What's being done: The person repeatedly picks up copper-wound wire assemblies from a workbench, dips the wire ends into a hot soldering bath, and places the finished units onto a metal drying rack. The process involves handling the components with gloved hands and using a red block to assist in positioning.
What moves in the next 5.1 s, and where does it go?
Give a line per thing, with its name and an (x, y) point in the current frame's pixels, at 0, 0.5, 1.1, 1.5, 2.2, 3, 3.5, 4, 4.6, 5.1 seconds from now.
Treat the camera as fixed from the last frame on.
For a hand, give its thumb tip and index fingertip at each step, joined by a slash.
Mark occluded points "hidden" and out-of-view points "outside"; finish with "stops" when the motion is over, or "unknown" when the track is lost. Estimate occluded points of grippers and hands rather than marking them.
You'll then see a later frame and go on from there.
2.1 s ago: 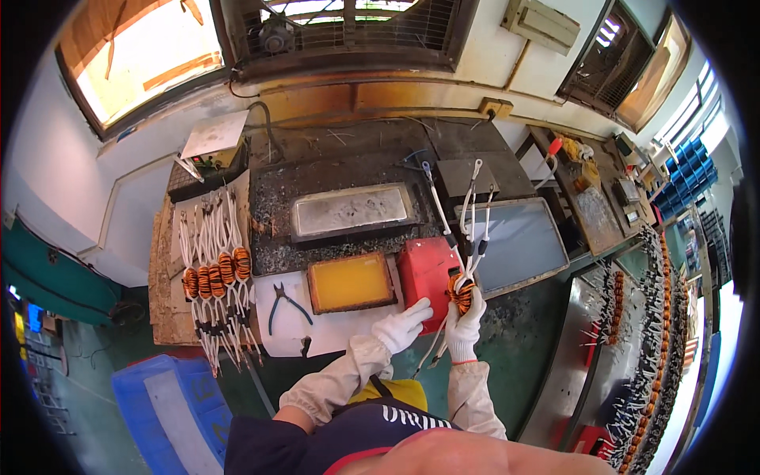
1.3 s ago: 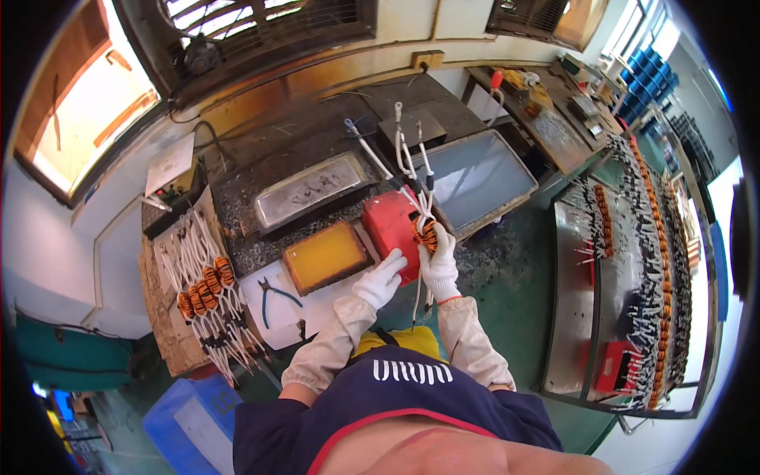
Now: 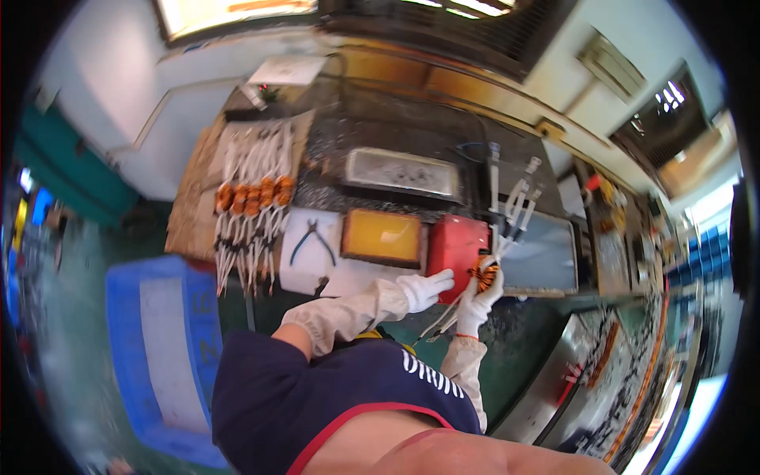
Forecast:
copper coil with white leads: (486, 274) (482, 271) (496, 274) (496, 276) (500, 283) (501, 278) (509, 277) (574, 358) (576, 397) (560, 365)
left hand: (435, 298)/(451, 281) (438, 300)/(453, 282) (428, 298)/(444, 282) (425, 297)/(441, 282) (423, 294)/(441, 279) (425, 296)/(443, 284) (428, 292)/(443, 282) (519, 344)/(543, 342) (533, 379)/(542, 378) (534, 352)/(540, 346)
right hand: (476, 279)/(499, 270) (478, 279)/(503, 271) (469, 281)/(493, 271) (466, 280)/(491, 271) (467, 279)/(490, 270) (467, 282)/(492, 275) (478, 276)/(500, 272) (530, 342)/(551, 337) (542, 394)/(558, 389) (442, 443)/(439, 446)

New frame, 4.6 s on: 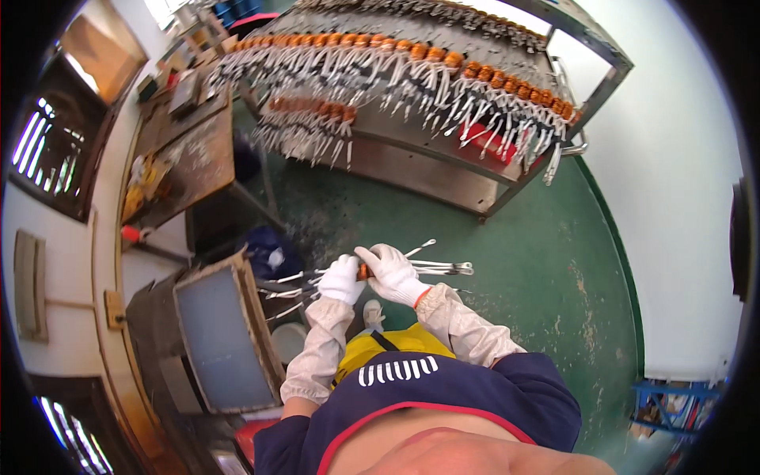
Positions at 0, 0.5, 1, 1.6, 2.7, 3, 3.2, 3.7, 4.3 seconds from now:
copper coil with white leads: (361, 271) (331, 233) (355, 160) (367, 105) (359, 107) (357, 108) (357, 108) hidden hidden
left hand: (359, 277)/(354, 263) (329, 253)/(320, 243) (356, 187)/(342, 181) (374, 132)/(364, 132) (359, 246)/(349, 246) (322, 315)/(313, 320) (332, 326)/(325, 329) (400, 409)/(401, 410) (394, 440)/(396, 441)
right hand: (373, 274)/(361, 251) (469, 320)/(474, 312) (480, 320)/(485, 320) (481, 274)/(488, 280) (478, 263)/(484, 268) (471, 263)/(474, 263) (437, 237)/(436, 235) (387, 258)/(384, 254) (290, 394)/(285, 396)

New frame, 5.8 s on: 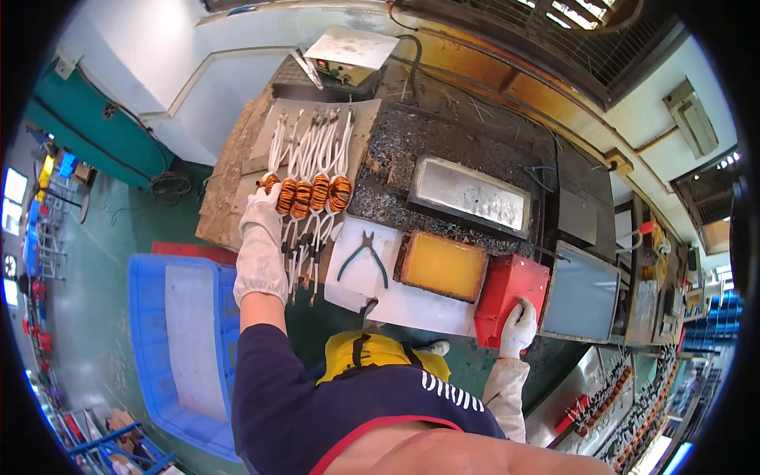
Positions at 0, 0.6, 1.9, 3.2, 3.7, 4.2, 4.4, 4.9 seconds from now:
copper coil with white leads: (270, 186) (244, 179) (535, 315) (539, 314) (540, 315) (539, 313) (536, 311) (532, 310)
left hand: (280, 185)/(265, 189) (256, 180)/(251, 187) (525, 313)/(532, 300) (498, 270)/(494, 265) (490, 257)/(490, 250) (488, 262)/(490, 253) (484, 267)/(487, 253) (472, 276)/(465, 257)
right hand: (520, 306)/(521, 299) (521, 305)/(521, 298) (534, 351)/(536, 344) (527, 318)/(542, 297) (528, 317)/(542, 297) (525, 317)/(538, 296) stops

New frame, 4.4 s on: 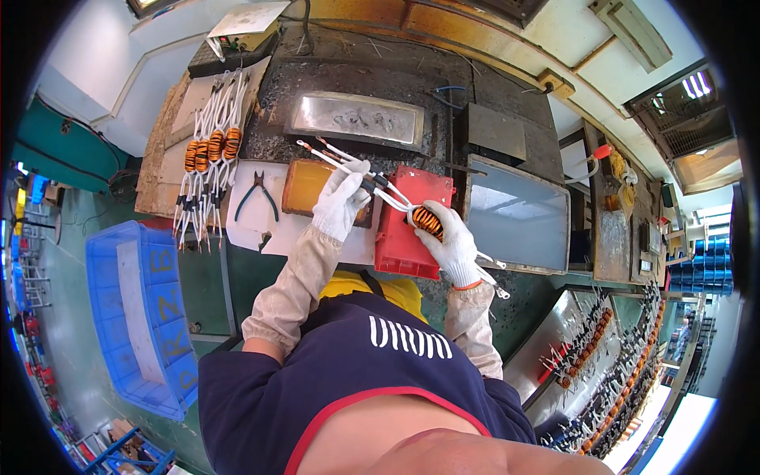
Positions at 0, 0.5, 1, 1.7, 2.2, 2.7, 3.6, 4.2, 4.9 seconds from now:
copper coil with white leads: (427, 221) (425, 221) (425, 222) (425, 221) (425, 221) (426, 221) (426, 222) (429, 194) (431, 183)
left hand: (354, 178)/(358, 165) (351, 193)/(345, 177) (370, 202)/(377, 188) (375, 197)/(377, 193) (379, 205)/(379, 201) (378, 207)/(378, 200) (377, 210)/(378, 199) (393, 166)/(393, 162) (399, 154)/(401, 150)

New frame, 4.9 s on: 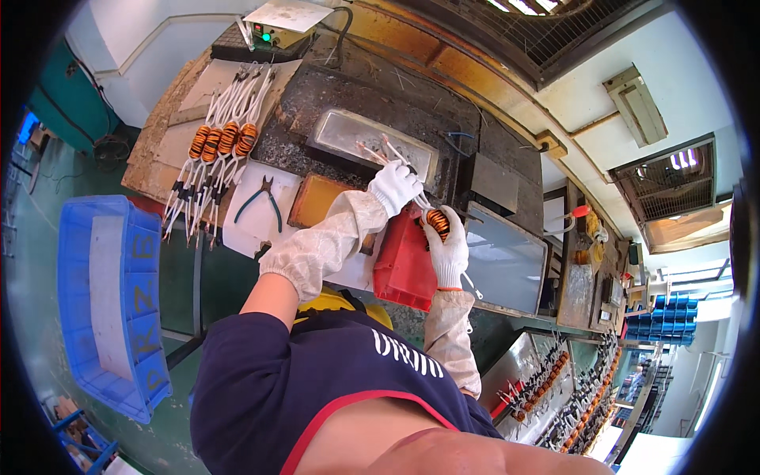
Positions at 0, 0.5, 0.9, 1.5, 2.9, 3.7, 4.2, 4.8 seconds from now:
copper coil with white leads: (437, 223) (438, 222) (440, 222) (444, 226) (450, 225) (451, 239) (450, 271) (436, 284)
left hand: (411, 190)/(414, 186) (413, 187)/(415, 186) (414, 187)/(416, 186) (420, 192)/(420, 190) (421, 192)/(422, 191) (425, 202)/(428, 200) (411, 262)/(425, 253) (376, 292)/(394, 284)
right hand: (428, 225)/(444, 208) (430, 224)/(445, 207) (432, 225)/(448, 208) (433, 224)/(449, 208) (438, 226)/(454, 210) (440, 238)/(458, 224) (437, 267)/(462, 259) (423, 280)/(453, 282)

